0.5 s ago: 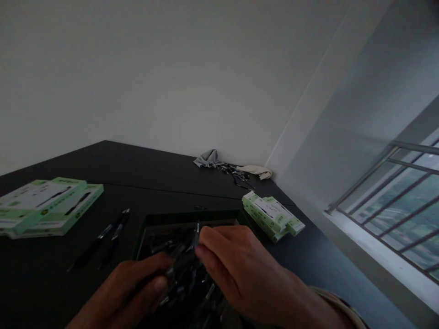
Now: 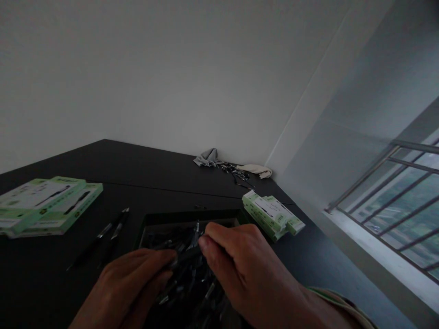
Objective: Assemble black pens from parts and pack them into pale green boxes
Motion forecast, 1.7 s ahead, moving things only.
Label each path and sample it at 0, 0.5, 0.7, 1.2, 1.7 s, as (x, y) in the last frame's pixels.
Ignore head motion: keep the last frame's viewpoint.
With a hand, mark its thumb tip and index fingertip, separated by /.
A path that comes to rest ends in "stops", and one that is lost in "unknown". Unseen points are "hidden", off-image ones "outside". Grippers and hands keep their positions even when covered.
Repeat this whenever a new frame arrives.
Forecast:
black pen with silver tip: (180, 260) (142, 258) (150, 268) (167, 292) (165, 295)
left hand: (161, 284)/(171, 260) (145, 232)/(156, 226) (152, 243)/(159, 234) (157, 271)/(176, 259) (158, 269)/(179, 266)
right hand: (202, 242)/(218, 264) outside/(131, 273) unknown

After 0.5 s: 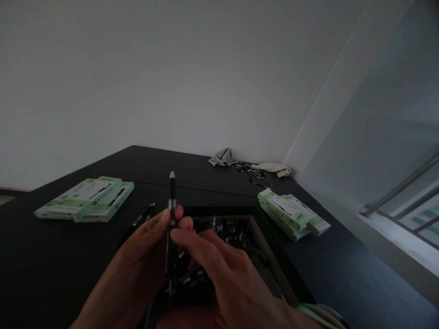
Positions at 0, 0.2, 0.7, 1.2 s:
black pen with silver tip: (171, 233) (178, 240) (191, 256) (190, 257)
left hand: (172, 216)/(180, 212) (178, 224)/(183, 218) (184, 242)/(197, 238) (184, 240)/(199, 243)
right hand: outside/(166, 239) outside/(162, 257) outside/(183, 296) outside/(186, 293)

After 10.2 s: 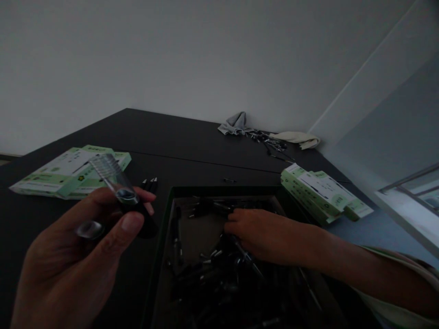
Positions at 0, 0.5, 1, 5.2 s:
right hand: (240, 237)/(231, 242) (231, 245)/(227, 246) (260, 198)/(259, 202) (244, 271)/(235, 273)

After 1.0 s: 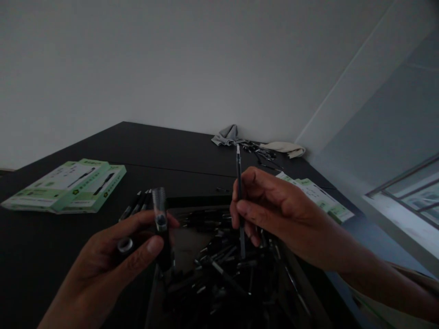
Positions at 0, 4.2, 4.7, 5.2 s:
thin pen ink refill: (240, 196) hidden hidden (136, 192)
right hand: (236, 206)/(235, 210) (233, 278)/(226, 281) (206, 258)/(191, 260) (201, 267)/(190, 264)

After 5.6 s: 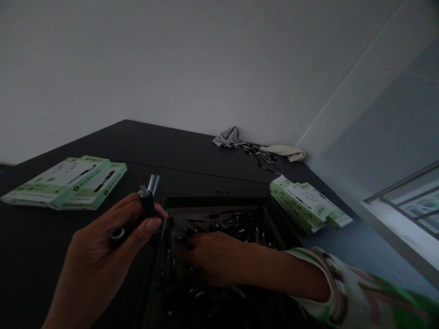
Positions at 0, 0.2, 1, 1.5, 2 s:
right hand: (199, 269)/(188, 265) (198, 268)/(189, 262) (207, 236)/(205, 229) (193, 256)/(171, 246) (215, 237)/(206, 237)

